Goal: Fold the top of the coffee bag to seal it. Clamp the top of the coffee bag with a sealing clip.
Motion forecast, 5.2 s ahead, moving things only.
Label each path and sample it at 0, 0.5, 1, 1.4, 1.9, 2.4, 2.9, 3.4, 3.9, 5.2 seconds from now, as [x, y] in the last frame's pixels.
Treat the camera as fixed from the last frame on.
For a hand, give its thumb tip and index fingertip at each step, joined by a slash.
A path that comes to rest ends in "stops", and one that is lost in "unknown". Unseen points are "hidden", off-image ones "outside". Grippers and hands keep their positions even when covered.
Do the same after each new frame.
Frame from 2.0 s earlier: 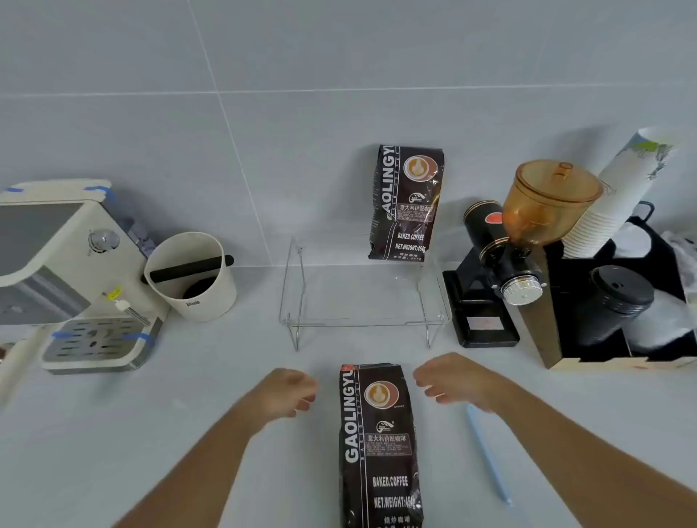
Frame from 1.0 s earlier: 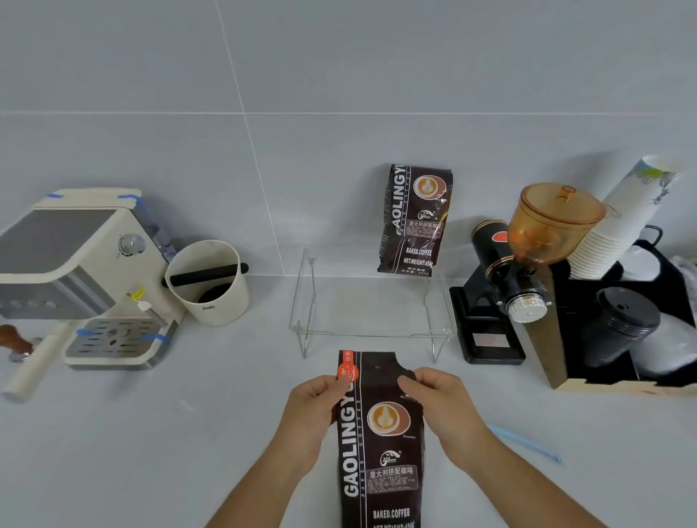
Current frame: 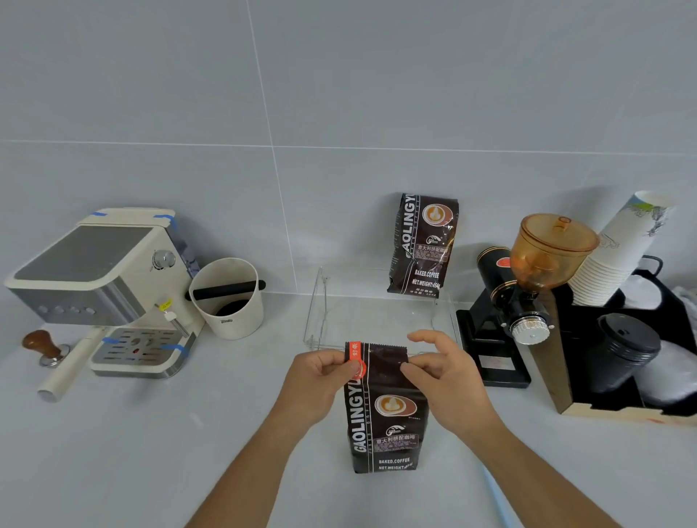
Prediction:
dark brown coffee bag: [387, 414] [385, 411] [386, 418] [387, 417] [391, 430] stops
light blue sealing clip: [495, 495] [495, 495] [495, 495] [495, 495] [495, 495] [495, 495] [495, 495] [500, 473] [483, 446] [376, 400]
left hand: [356, 365]/[363, 367] [359, 368]/[355, 331] [360, 365]/[361, 367] [357, 372]/[369, 364] [373, 401]/[377, 395] [372, 391]/[376, 392] [372, 392]/[376, 396] [362, 401]/[371, 395] [343, 406]/[355, 396] [345, 406]/[352, 378]
right hand: [403, 365]/[405, 343] [401, 372]/[392, 354] [397, 372]/[393, 373] [399, 372]/[390, 370] [397, 390]/[388, 401] [403, 398]/[414, 405] [436, 391]/[434, 387] [542, 467]/[533, 451] [523, 449]/[520, 454] [400, 430]/[390, 363]

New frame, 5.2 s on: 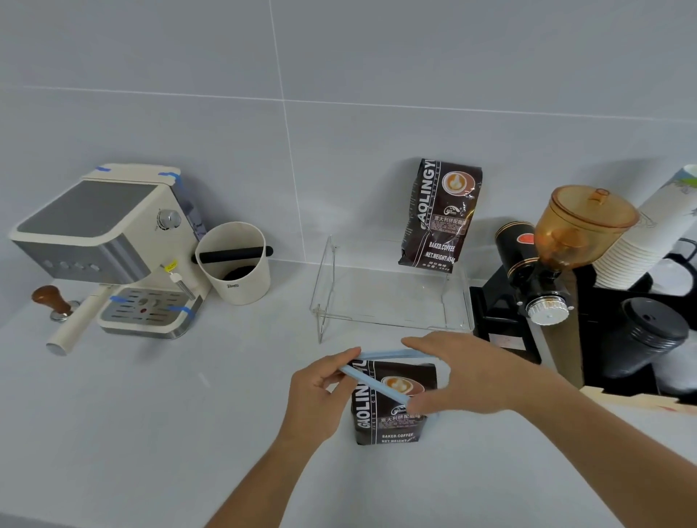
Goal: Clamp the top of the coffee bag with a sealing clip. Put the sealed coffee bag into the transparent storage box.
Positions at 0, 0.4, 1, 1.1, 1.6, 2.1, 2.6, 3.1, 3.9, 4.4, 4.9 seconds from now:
dark brown coffee bag: [392, 404] [392, 406] [397, 409] [396, 409] [395, 410] [393, 406] [391, 401] [391, 403] [391, 306] [381, 212] [364, 191]
light blue sealing clip: [383, 372] [393, 373] [409, 373] [409, 372] [405, 373] [396, 370] [392, 366] [394, 371] [398, 254] [385, 134] [363, 126]
left hand: [350, 376]/[359, 349] [353, 378]/[358, 355] [396, 371]/[401, 349] [396, 369]/[399, 357] [393, 369]/[394, 361] [370, 378]/[373, 352] [362, 403]/[363, 370] [362, 424]/[366, 398] [353, 331]/[359, 309] [343, 236]/[348, 215] [336, 207]/[342, 191]
right hand: [406, 404]/[399, 336] [420, 401]/[413, 342] [423, 386]/[424, 364] [423, 385]/[427, 368] [424, 374]/[424, 369] [429, 383]/[424, 367] [421, 409]/[413, 383] [417, 417]/[411, 390] [420, 322]/[416, 295] [412, 229]/[406, 203] [385, 201]/[388, 179]

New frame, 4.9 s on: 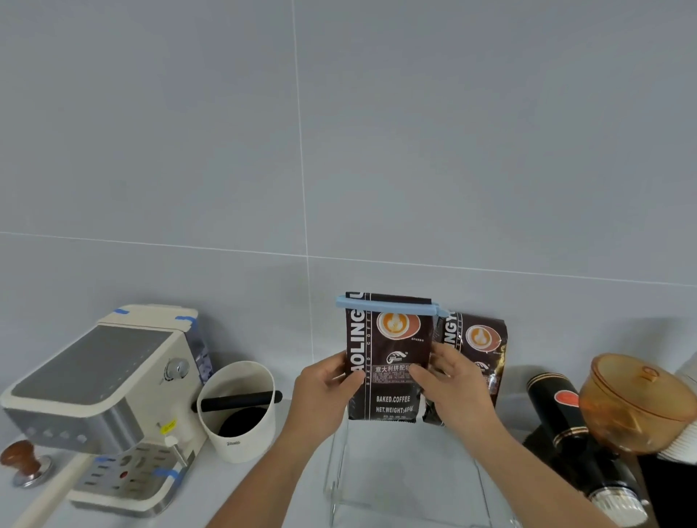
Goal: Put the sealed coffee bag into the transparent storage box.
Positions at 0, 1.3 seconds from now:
right hand: [412, 369]/[415, 349] [398, 363]/[397, 344]

